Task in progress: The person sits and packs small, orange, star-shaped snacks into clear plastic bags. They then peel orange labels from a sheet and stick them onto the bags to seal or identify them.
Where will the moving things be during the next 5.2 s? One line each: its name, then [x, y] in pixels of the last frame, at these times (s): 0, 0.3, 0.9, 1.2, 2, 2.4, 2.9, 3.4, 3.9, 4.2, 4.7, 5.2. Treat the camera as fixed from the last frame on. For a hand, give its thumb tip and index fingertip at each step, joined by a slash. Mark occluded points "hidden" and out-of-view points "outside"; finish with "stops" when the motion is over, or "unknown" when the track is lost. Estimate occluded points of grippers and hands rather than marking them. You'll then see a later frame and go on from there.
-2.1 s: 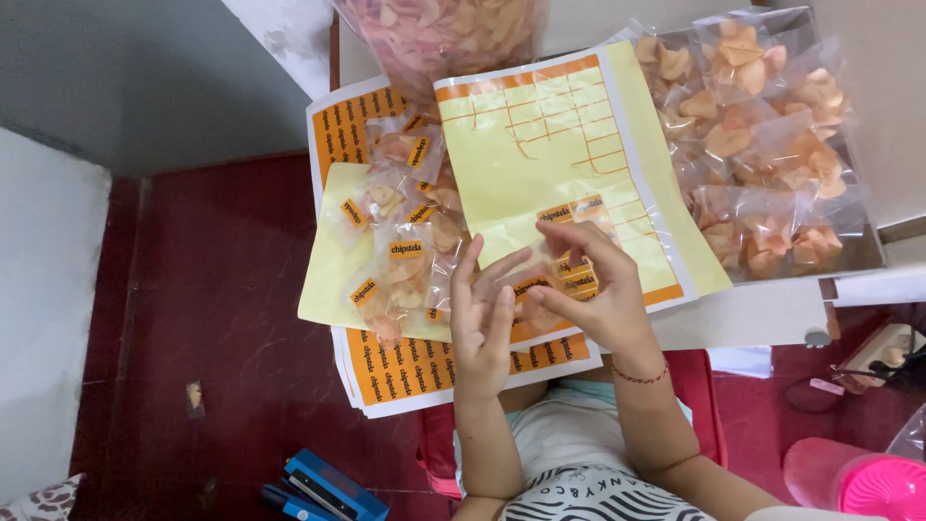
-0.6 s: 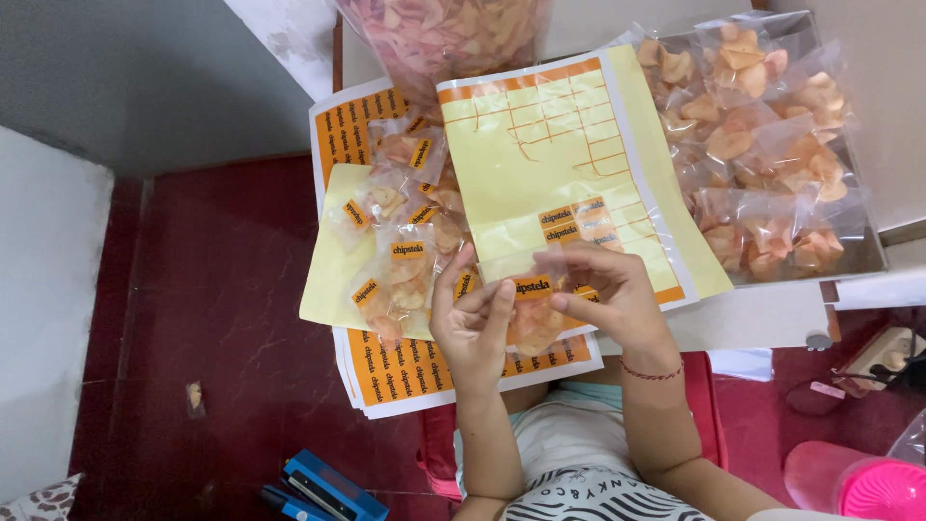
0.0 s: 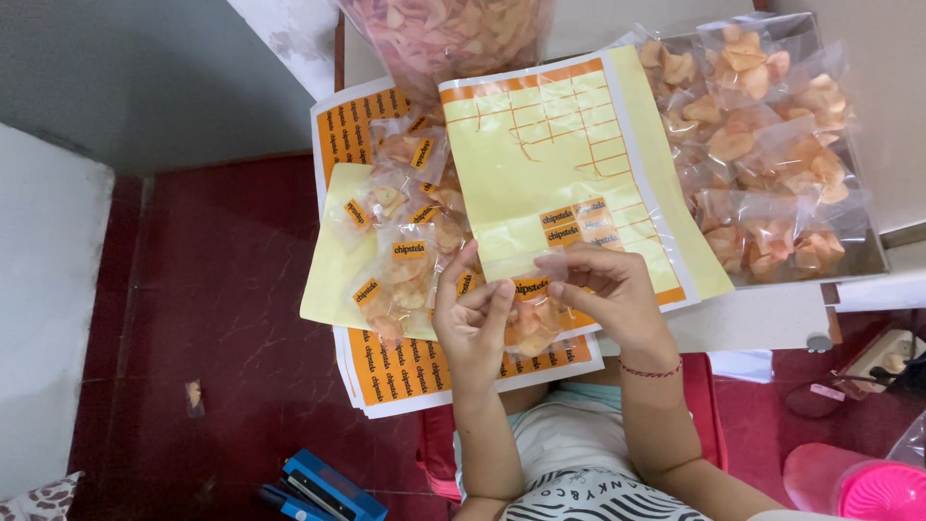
small clear bag of orange snacks: [530, 308] [525, 301] [532, 260] [533, 260] [539, 266] [539, 267] [544, 272] [542, 270] [414, 221] [424, 214] stops
left hand: [509, 285]/[472, 242] [467, 283]/[451, 245] [513, 296]/[509, 271] [514, 296]/[510, 272] [519, 301]/[520, 276] [518, 301]/[519, 277] [525, 308]/[524, 280] [524, 304]/[521, 279] [424, 257]/[397, 251] [443, 248]/[414, 237] [443, 260]/[455, 257] [447, 263]/[484, 279]
right hand: [542, 288]/[539, 264] [546, 280]/[535, 250] [562, 247]/[563, 222] [570, 246]/[565, 225] [579, 246]/[571, 233] [573, 246]/[571, 235] [574, 251]/[578, 243] [567, 248]/[574, 237] [550, 252]/[546, 211] [541, 260]/[527, 229] [618, 216]/[594, 230] [710, 199]/[757, 163]

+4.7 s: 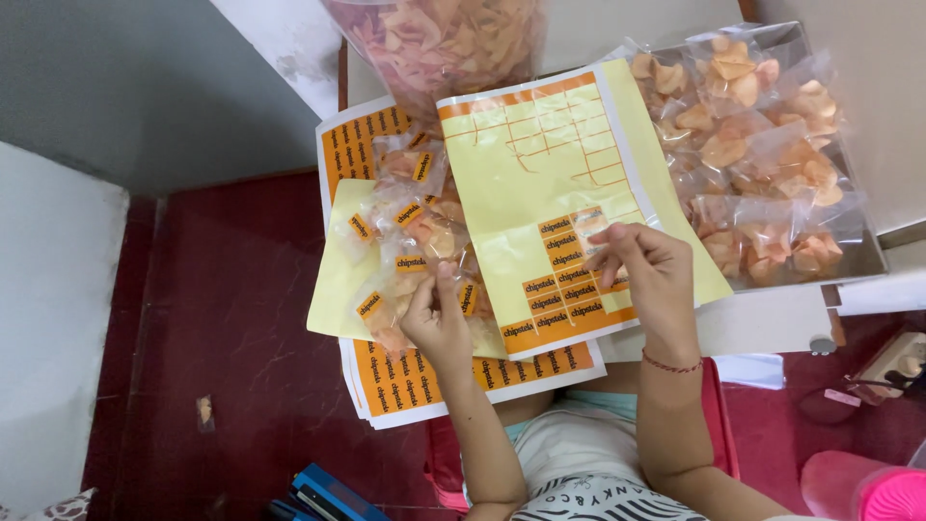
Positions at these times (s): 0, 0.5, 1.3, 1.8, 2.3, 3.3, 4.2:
small clear bag of orange snacks: [805, 172] [805, 172] [805, 172] [810, 172] [749, 166] [556, 265] [447, 306]
left hand: [444, 271]/[455, 268] [447, 274]/[484, 289] [464, 273]/[497, 294] [470, 271]/[505, 289] [614, 273]/[651, 263] [522, 275]/[549, 266] [422, 305]/[449, 288]
right hand: [612, 225]/[590, 238] [704, 206]/[749, 169] [784, 226]/[828, 209] [781, 216]/[812, 194] [773, 216]/[757, 178] [585, 270]/[581, 245] [544, 294]/[533, 271]

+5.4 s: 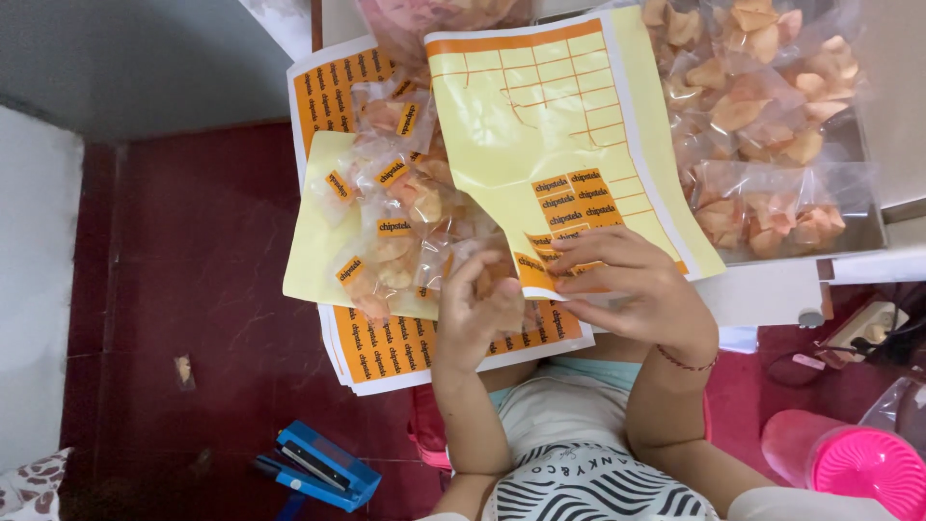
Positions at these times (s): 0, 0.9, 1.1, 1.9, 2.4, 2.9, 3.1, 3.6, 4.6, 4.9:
small clear bag of orange snacks: [479, 276] [492, 279] [494, 279] [496, 279] [496, 276] [480, 283] [459, 285] [475, 281] [465, 283] [462, 285]
orange chipstela label: [531, 265] [540, 274] [541, 276] [543, 281] [545, 276] [555, 268] [568, 259] [558, 261] [582, 304] [572, 314]
left hand: [511, 277]/[507, 254] [533, 290]/[526, 281] [536, 299]/[535, 285] [526, 287]/[532, 287] [530, 283]/[537, 284] [523, 294]/[521, 292] [504, 293]/[498, 287] [532, 297]/[511, 288] [513, 295]/[498, 297] [510, 294]/[495, 298]
right hand: [559, 299]/[558, 294] [548, 290]/[541, 270] [549, 292]/[542, 271] [545, 283]/[534, 257] [542, 293]/[539, 271] [566, 267]/[560, 256] [584, 252]/[578, 245] [563, 255]/[559, 250] [581, 282]/[578, 295] [576, 299]/[573, 310]

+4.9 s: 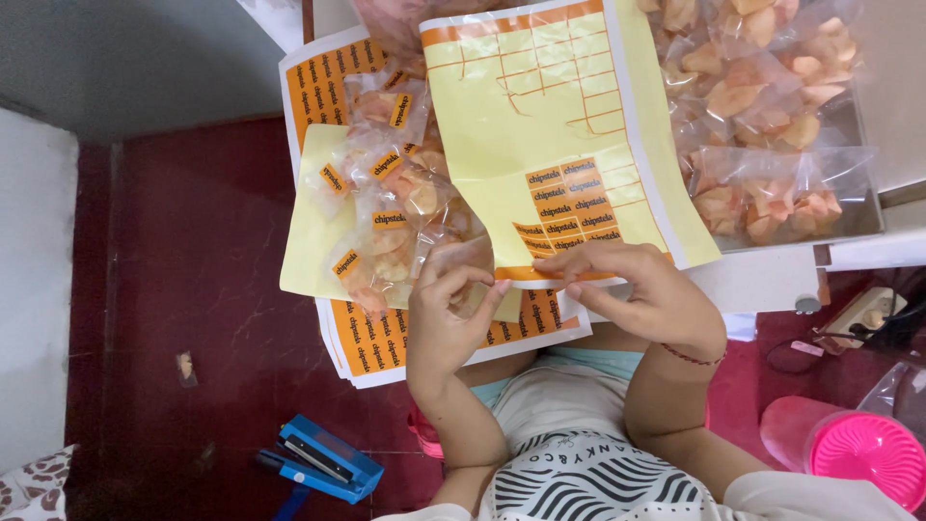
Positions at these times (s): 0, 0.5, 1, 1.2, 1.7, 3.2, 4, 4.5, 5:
small clear bag of orange snacks: [457, 274] [454, 274] [454, 276] [436, 270] [427, 268] [499, 251] [504, 251] [510, 248] [526, 256]
yellow sheet of orange labels: [544, 145] [544, 145] [544, 146] [538, 146] [530, 167] stops
orange chipstela label: [567, 301] [577, 292] [558, 281] [558, 256] [574, 228] [514, 242] [512, 240] [513, 235] [529, 244]
left hand: [505, 282]/[490, 287] [501, 282]/[488, 287] [501, 283]/[487, 284] [485, 278]/[462, 256] [426, 267]/[330, 259] [483, 258]/[477, 204] [487, 259]/[481, 203] [499, 255]/[479, 204] [505, 255]/[493, 195]
right hand: [570, 285]/[568, 297] [579, 276]/[571, 283] [560, 262]/[551, 267] [570, 241]/[563, 242] [591, 247]/[595, 234] [511, 257]/[516, 262] [508, 249]/[509, 251] [516, 266]/[509, 258] [531, 246]/[547, 192]

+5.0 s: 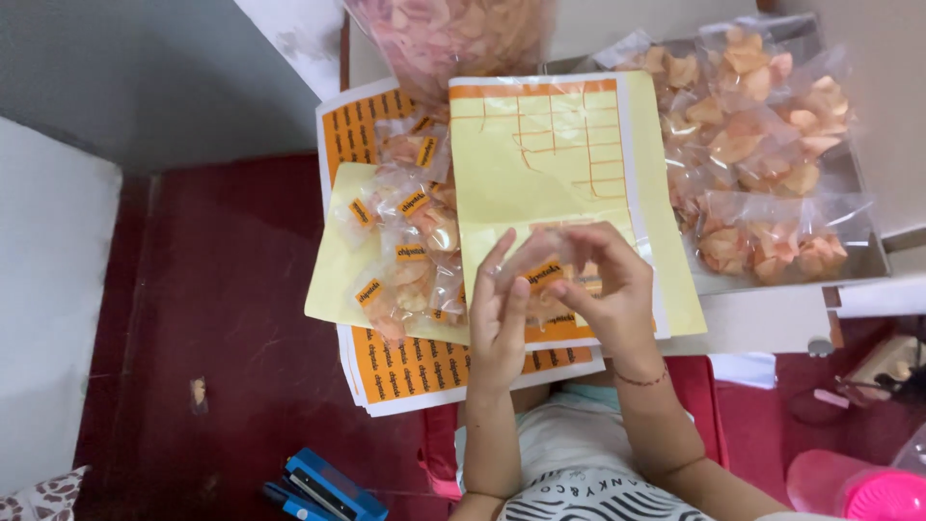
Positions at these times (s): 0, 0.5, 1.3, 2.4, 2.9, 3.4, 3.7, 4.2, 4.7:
small clear bag of orange snacks: [541, 287] [541, 295] [542, 300] [340, 275] [334, 246] [360, 237] [369, 235] stops
orange chipstela label: [544, 275] [538, 285] [537, 288] [327, 264] [325, 234] [363, 223] stops
left hand: [522, 285]/[511, 231] [530, 296]/[519, 237] [519, 304]/[509, 241] [366, 291]/[335, 293] [327, 264]/[313, 255] [352, 258]/[342, 234] [426, 265]/[415, 260] [470, 311]/[531, 235] [507, 227]/[480, 178]
right hand: [545, 278]/[561, 229] [551, 272]/[550, 269] [555, 271]/[553, 272] [600, 231]/[567, 231] [564, 246]/[533, 254] [587, 238]/[555, 245] [560, 253]/[558, 233] [566, 291]/[527, 224] [729, 243]/[693, 190]

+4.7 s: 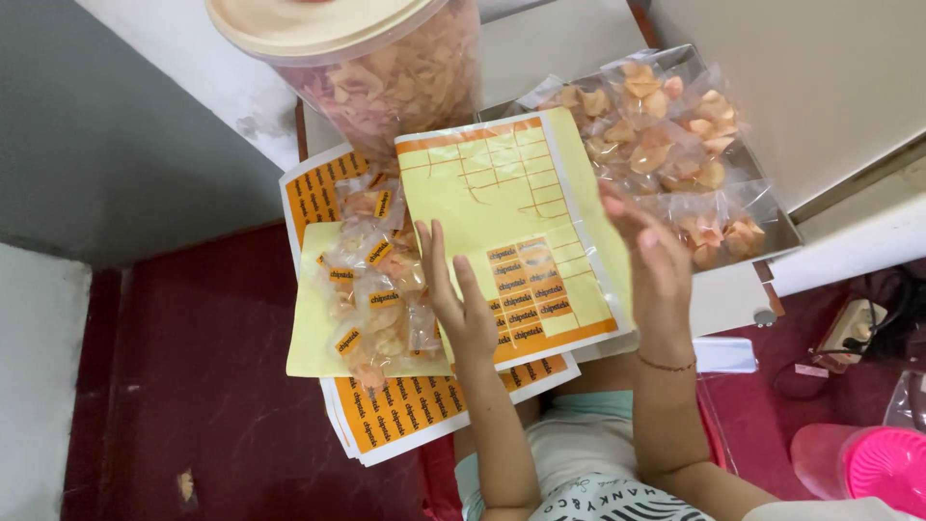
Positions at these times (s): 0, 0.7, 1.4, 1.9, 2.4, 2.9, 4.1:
small clear bag of orange snacks: [659, 236] [658, 229] [567, 291] [514, 289] [408, 320] [393, 322] [426, 315]
yellow sheet of orange labels: [506, 236] [506, 236] [506, 236] [506, 236] [506, 236] [501, 219] [485, 232]
left hand: [457, 253]/[429, 214] [426, 286]/[425, 249] [495, 309]/[498, 261] [486, 288]/[496, 263] [370, 317]/[346, 306] [356, 327]/[374, 304] [476, 305]/[487, 318]
right hand: [648, 235]/[612, 196] [624, 232]/[633, 197] [562, 252]/[571, 251] [496, 301]/[501, 276] [488, 345]/[474, 294] [505, 322]/[500, 318] [496, 319]/[493, 297]

